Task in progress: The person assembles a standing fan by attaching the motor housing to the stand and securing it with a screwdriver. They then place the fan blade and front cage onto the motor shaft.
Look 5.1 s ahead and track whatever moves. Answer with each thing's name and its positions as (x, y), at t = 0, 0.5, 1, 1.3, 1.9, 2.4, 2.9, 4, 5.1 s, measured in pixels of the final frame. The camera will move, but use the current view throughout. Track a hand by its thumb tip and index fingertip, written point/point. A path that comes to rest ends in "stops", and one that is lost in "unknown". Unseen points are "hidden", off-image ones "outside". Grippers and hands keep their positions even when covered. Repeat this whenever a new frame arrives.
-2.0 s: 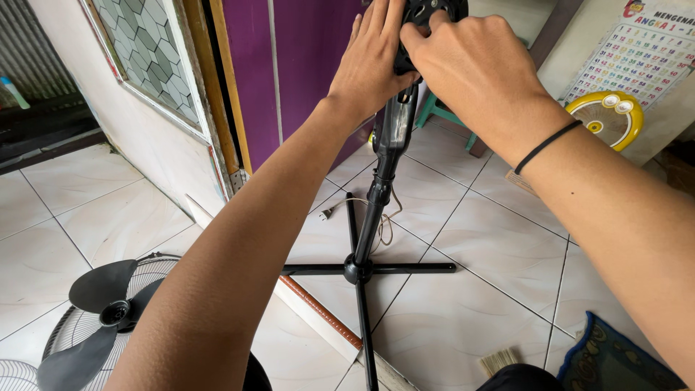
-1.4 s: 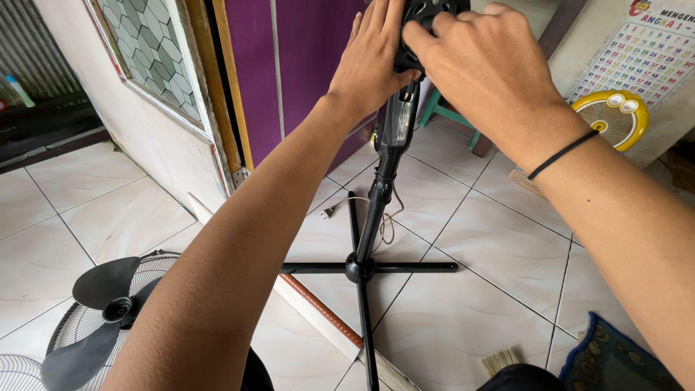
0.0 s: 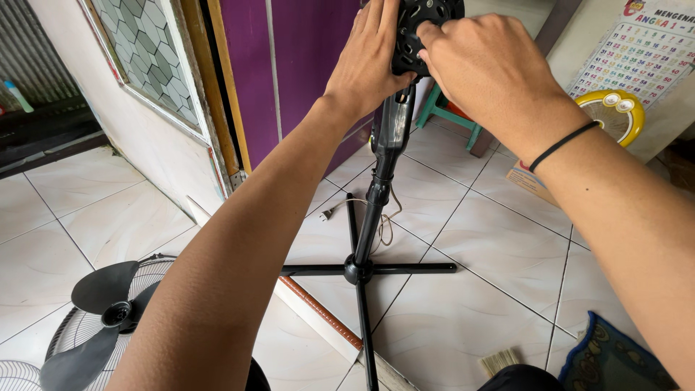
black-handled screwdriver: hidden hidden (432, 50) (448, 86) (478, 250) (470, 318) (470, 319) hidden hidden
left hand: (407, 76)/outside (407, 73)/outside (409, 80)/outside (412, 105)/(380, 35) (428, 226)/(412, 186) (412, 265)/(402, 238) (406, 270)/(396, 243) (338, 239)/(325, 207) outside
right hand: (423, 57)/(437, 38) (425, 52)/(433, 40) (436, 63)/(440, 48) (444, 107)/(456, 90) (474, 251)/(477, 243) (467, 318)/(473, 311) (466, 318)/(474, 311) (381, 223)/(378, 211) (58, 290)/(61, 283)

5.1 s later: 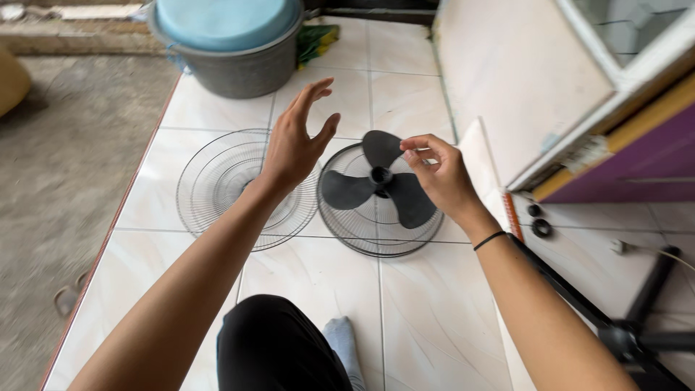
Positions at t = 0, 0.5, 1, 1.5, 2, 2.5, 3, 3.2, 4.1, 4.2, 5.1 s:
wire fan guard with perforated black hub: (245, 189) (245, 189) (245, 189) (262, 185) (259, 180) (272, 160) (306, 142) (326, 131) (645, 171) outside outside
left hand: (339, 120)/(331, 81) (232, 190)/(210, 171) (259, 234)/(256, 195) (254, 231)/(273, 195) (262, 229)/(269, 189) (278, 214)/(280, 171) (295, 194)/(313, 150) (310, 187)/(329, 142) (525, 219)/(625, 169) (561, 234)/(690, 193) outside
right hand: (406, 155)/(403, 148) (311, 183)/(310, 179) (293, 214)/(292, 199) (288, 211)/(287, 198) (285, 210)/(274, 185) (305, 203)/(282, 167) (328, 189)/(314, 154) (347, 181)/(335, 143) (570, 248)/(622, 181) (617, 273)/(688, 208) outside

